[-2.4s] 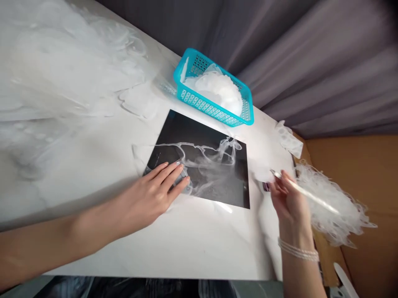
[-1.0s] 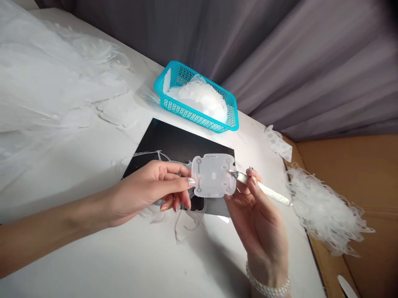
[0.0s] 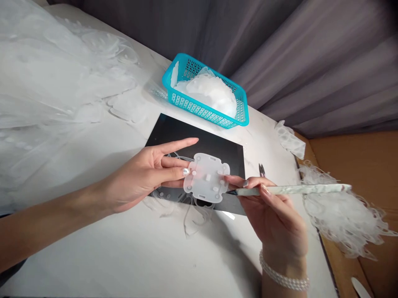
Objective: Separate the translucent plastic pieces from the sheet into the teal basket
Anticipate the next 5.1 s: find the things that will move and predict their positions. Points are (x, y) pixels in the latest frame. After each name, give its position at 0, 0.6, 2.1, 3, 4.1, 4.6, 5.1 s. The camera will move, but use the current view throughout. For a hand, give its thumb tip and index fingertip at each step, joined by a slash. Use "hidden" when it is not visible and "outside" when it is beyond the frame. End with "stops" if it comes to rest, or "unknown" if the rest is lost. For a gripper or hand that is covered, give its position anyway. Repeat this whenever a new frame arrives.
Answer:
white-handled craft knife: (289, 190) (288, 172) (314, 152) (205, 187) (196, 217) (287, 161) (240, 268)
translucent plastic piece: (206, 178) (210, 169) hidden hidden hidden hidden hidden
translucent plastic piece: (164, 186) (164, 186) (182, 167) (171, 159) (174, 158) (246, 149) (136, 188)
stringy plastic sheet frame: (180, 203) (180, 203) (197, 161) (191, 157) (195, 157) (195, 158) (182, 160)
left hand: (195, 168)/(193, 140) (182, 153)/(186, 134) (166, 168)/(185, 164) (164, 199)/(171, 178) (164, 201)/(166, 176) (161, 199)/(170, 174) (162, 139)/(188, 185)
right hand: (261, 183)/(250, 189) (260, 166)/(249, 167) (294, 149)/(273, 160) (179, 177)/(170, 176) (175, 186)/(160, 175) (264, 143)/(264, 145) (195, 230)/(170, 217)

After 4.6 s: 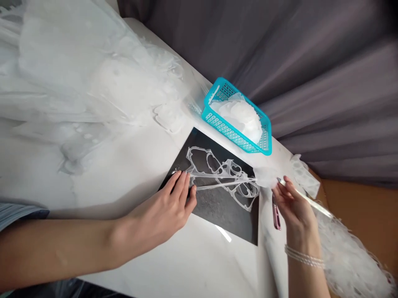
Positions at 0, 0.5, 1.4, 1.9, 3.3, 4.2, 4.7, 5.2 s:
white-handled craft knife: (307, 199) outside (233, 221) (296, 265) (293, 230) (300, 243) (302, 245) (299, 241)
translucent plastic piece: (266, 177) (198, 204) (206, 222) (209, 200) (225, 198) (218, 186) (218, 187) (217, 190)
stringy plastic sheet frame: (221, 176) (223, 182) (214, 171) (209, 158) stops
left hand: (181, 208)/(194, 186) (210, 159)/(223, 205) (221, 227)/(214, 235) (222, 198)/(233, 195) (209, 187)/(224, 194) (211, 191)/(220, 186) (210, 192)/(218, 189) (210, 199)/(218, 189)
right hand: (285, 175)/(285, 177) (248, 257)/(222, 238) (222, 184)/(231, 198) (225, 206)/(262, 228) (233, 187)/(255, 196) (241, 192)/(263, 200) stops

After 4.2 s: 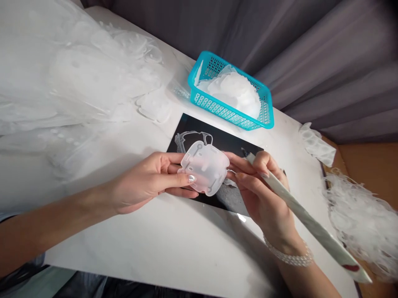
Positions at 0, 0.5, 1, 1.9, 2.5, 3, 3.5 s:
white-handled craft knife: (305, 215) (307, 217) (304, 214) (306, 216) (242, 234) (281, 181) (280, 147)
translucent plastic piece: (205, 168) (205, 169) (207, 172) (207, 174) (199, 170) (205, 148) hidden
stringy plastic sheet frame: (196, 141) (196, 141) (196, 141) (196, 141) (196, 141) (196, 141) (225, 172)
left hand: (202, 175)/(213, 169) (201, 177)/(211, 172) (201, 184)/(212, 173) (201, 176)/(215, 171) (192, 151)/(205, 163) (190, 151)/(198, 143) (184, 148)/(191, 133)
right hand: (235, 171)/(261, 176) (235, 170)/(260, 179) (234, 169)/(260, 177) (234, 170)/(258, 178) (227, 194)/(228, 215) (229, 143)/(251, 155) (259, 125)/(277, 133)

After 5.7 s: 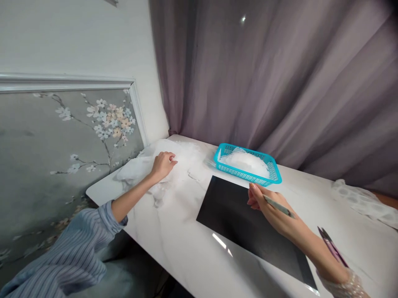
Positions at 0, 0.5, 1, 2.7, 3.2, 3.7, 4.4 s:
white-handled craft knife: hidden (235, 162) hidden hidden hidden outside (208, 219)
translucent sheet of molded pieces: (171, 159) (161, 149) (162, 133) (320, 188) (304, 212) (295, 227) (257, 221)
translucent sheet of molded pieces: hidden hidden hidden (209, 155) (175, 168) (161, 173) (166, 203)
left hand: (179, 158)/(177, 152) (167, 114)/(167, 120) (176, 26)/(176, 40) (213, 84)/(212, 99) unknown

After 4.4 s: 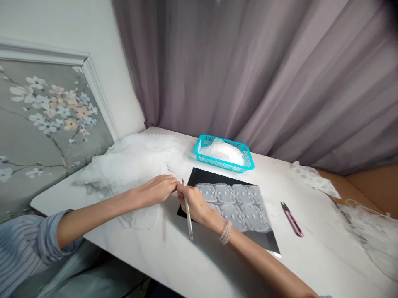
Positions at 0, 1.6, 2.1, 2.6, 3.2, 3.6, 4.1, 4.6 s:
white-handled craft knife: (187, 211) (216, 191) (304, 270) (317, 228) (263, 199) (257, 199) (260, 212) (248, 220)
translucent sheet of molded pieces: (231, 206) (225, 196) (222, 197) (219, 215) (209, 228) (209, 229) stops
translucent sheet of molded pieces: (140, 203) (149, 207) (148, 212) hidden hidden hidden hidden hidden
translucent plastic piece: hidden hidden (255, 193) (245, 193) (238, 191) stops
left hand: (173, 186)/(173, 193) (180, 188)/(178, 188) (196, 194)/(186, 198) (200, 238)/(184, 249) (231, 210)/(235, 201) (232, 209)/(235, 200) (232, 209)/(233, 201) (232, 210)/(231, 200)
right hand: (186, 198)/(181, 200) (211, 171)/(210, 174) (267, 222)/(257, 224) (277, 203)/(270, 207) (240, 192)/(237, 196) (237, 191)/(234, 194) (239, 198)/(235, 199) (235, 199)/(230, 195)

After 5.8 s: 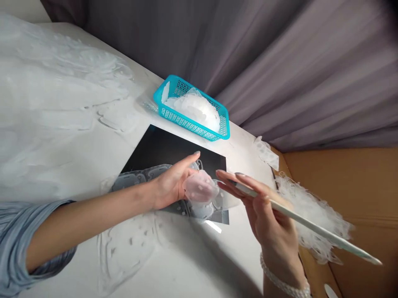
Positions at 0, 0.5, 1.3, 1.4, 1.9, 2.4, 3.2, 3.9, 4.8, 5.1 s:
white-handled craft knife: (305, 222) (260, 232) (247, 196) (251, 206) (278, 246) (280, 227) (282, 224) (262, 219) (242, 134) (258, 135)
translucent plastic piece: (201, 187) (197, 193) (200, 189) (202, 190) (203, 192) (205, 189) (210, 184) (198, 182) (241, 111) hidden
left hand: (206, 157)/(215, 183) (211, 188)/(210, 188) (214, 187)/(215, 191) (215, 187)/(217, 188) (217, 185)/(215, 186) (207, 179)/(213, 179) (196, 171)/(202, 175) (198, 177)/(209, 171) (189, 160)/(191, 152) (194, 178)/(203, 173)
right hand: (257, 183)/(238, 172) (216, 191)/(238, 198) (233, 172)/(247, 186) (236, 173)/(249, 189) (224, 189)/(248, 207) (226, 187)/(249, 202) (229, 183)/(250, 199) (231, 183)/(240, 195) (234, 120)/(243, 130) (249, 119)/(242, 129)

